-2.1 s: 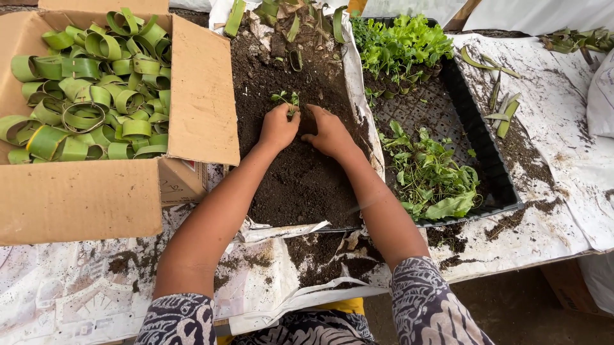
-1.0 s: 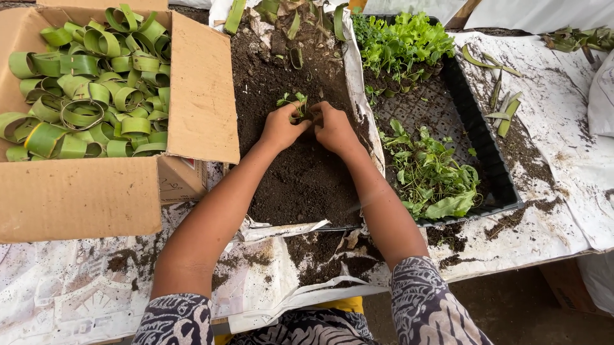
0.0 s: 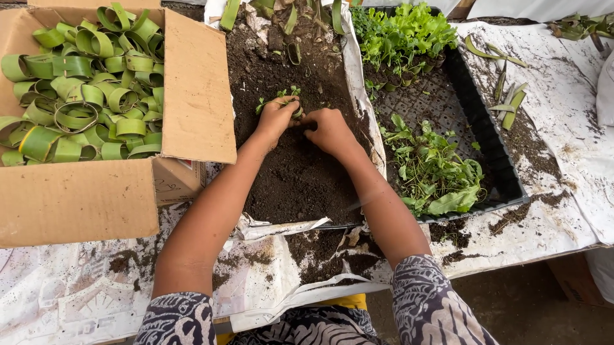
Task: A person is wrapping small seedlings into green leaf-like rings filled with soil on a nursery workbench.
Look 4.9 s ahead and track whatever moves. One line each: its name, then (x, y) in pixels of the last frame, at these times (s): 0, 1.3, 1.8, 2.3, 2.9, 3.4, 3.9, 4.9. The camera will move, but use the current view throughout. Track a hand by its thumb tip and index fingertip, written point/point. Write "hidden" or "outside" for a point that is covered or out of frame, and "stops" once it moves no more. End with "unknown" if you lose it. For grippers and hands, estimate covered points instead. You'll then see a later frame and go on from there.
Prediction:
seedling in a soil-filled leaf ring: (294, 108) (294, 107) (300, 114) (292, 100) (290, 106) (291, 110) (273, 109) (300, 115)
left hand: (300, 101)/(298, 99) (304, 107)/(298, 101) (307, 107)/(303, 107) (302, 95)/(294, 96) (301, 94)/(299, 88) (296, 92)/(301, 98) (272, 83)/(283, 105) (307, 108)/(306, 104)
right hand: (306, 131)/(300, 121) (308, 137)/(304, 127) (310, 106)/(306, 98) (318, 114)/(314, 83) (295, 147)/(288, 138) (313, 107)/(304, 81) (284, 143)/(288, 131) (342, 89)/(335, 96)

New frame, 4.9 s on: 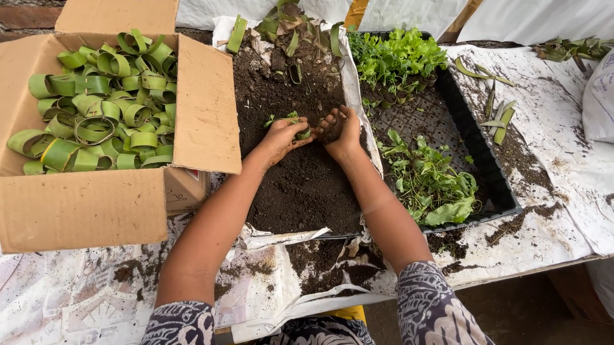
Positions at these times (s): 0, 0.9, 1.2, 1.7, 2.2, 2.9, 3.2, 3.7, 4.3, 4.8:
seedling in a soil-filled leaf ring: (300, 130) (293, 119) (291, 114) (296, 129) (311, 137) (311, 133) (307, 127) (267, 113) (298, 126) (308, 121)
left hand: (307, 123)/(307, 119) (292, 105)/(292, 105) (292, 101)/(291, 102) (306, 108)/(304, 109) (325, 116)/(328, 123) (324, 132)/(326, 127) (321, 125)/(317, 122) (281, 109)/(264, 103) (300, 110)/(307, 114) (305, 115)/(300, 114)
right hand: (341, 105)/(334, 112) (319, 118)/(314, 110) (281, 163)/(295, 149) (304, 119)/(307, 138) (349, 105)/(343, 113) (344, 102)/(336, 110) (332, 108)/(324, 112) (278, 159)/(288, 132) (281, 160)/(291, 162) (300, 130)/(313, 115)

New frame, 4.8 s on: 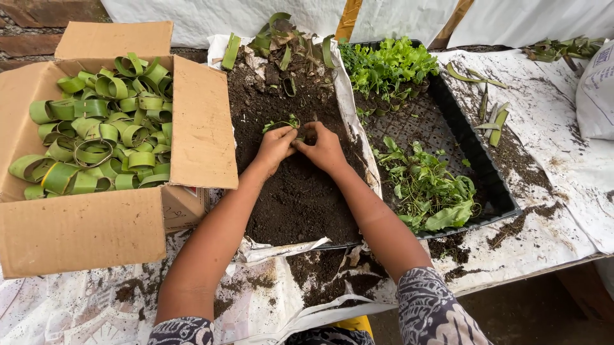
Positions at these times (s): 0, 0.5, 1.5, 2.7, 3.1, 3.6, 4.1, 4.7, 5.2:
seedling in a soil-filled leaf ring: (301, 134) (307, 131) (301, 131) (288, 135) (288, 137) (292, 139) (297, 136) (262, 123) (262, 121)
left hand: (298, 128)/(294, 127) (302, 130)/(300, 125) (294, 116)/(304, 133) (296, 129)/(293, 130) (297, 126)/(292, 126) (299, 130)/(297, 132) (305, 126)/(296, 126) (276, 114)/(268, 113) (275, 111)/(267, 112)
right hand: (294, 143)/(306, 128) (301, 134)/(313, 126) (298, 136)/(305, 122) (291, 177)/(290, 167) (312, 133)/(307, 121) (321, 138)/(313, 105) (315, 125)/(305, 116) (272, 177)/(275, 162) (271, 177)/(275, 166)

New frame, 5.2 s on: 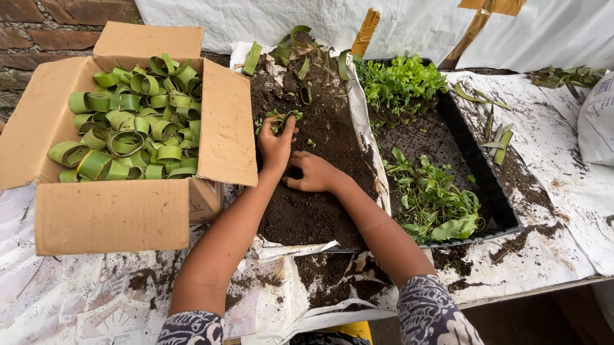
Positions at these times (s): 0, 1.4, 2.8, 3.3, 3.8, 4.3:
seedling in a soil-filled leaf ring: (280, 126) (314, 153) (322, 150) (320, 150) (319, 146) (308, 136)
left hand: (293, 118)/(285, 118) (321, 141)/(313, 144) (332, 159)/(331, 148) (333, 158)/(333, 148) (328, 142)/(331, 140) (318, 138)/(316, 125)
right hand: (283, 180)/(288, 170) (351, 126)/(354, 141) (354, 122)/(347, 129) (354, 122)/(339, 127) (345, 125)/(331, 129) (330, 126)/(324, 132)

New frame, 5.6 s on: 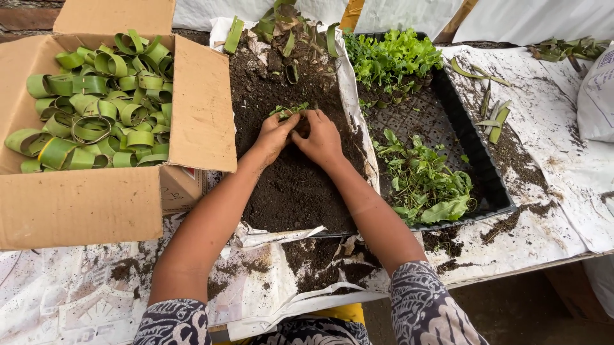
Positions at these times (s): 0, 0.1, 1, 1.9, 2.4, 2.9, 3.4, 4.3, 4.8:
seedling in a soil-filled leaf ring: (298, 123) (300, 122) (317, 120) (427, 54) (416, 71) (419, 79) (419, 79) hidden hidden
left hand: (301, 111)/(297, 111) (294, 110)/(292, 111) (291, 121)/(296, 115) (300, 109)/(291, 94) (296, 109)/(290, 94) (298, 107)/(291, 94) (299, 107)/(291, 94) (307, 125)/(295, 116) (299, 131)/(290, 126)
right hand: (294, 132)/(301, 115) (293, 129)/(300, 115) (310, 119)/(321, 120) (425, 51)/(436, 52) (413, 66)/(422, 63) (409, 99)/(415, 92) (410, 103)/(419, 94) (334, 64)/(337, 52) (135, 134)/(142, 107)

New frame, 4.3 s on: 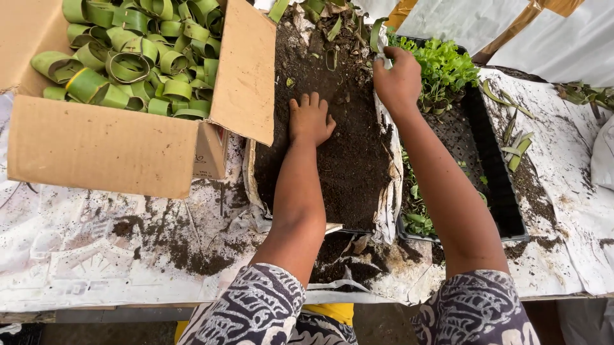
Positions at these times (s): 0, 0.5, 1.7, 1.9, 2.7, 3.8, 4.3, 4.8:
green leaf ring: hidden (179, 80) (356, 106) (357, 125) (348, 123) (348, 123) (344, 127) (336, 119)
left hand: (331, 118)/(320, 106) (322, 122)/(314, 115) (331, 108)/(290, 78) (327, 106)/(302, 92) (314, 105)/(313, 73) (327, 111)/(312, 105) (327, 110)/(310, 107) (321, 119)/(296, 100)
right hand: (380, 59)/(384, 48) (166, 87)/(175, 61) (357, 102)/(359, 112) (359, 119)/(363, 120) (321, 108)/(317, 98) (368, 48)/(374, 45) (332, 123)/(340, 112) (325, 125)/(342, 99)

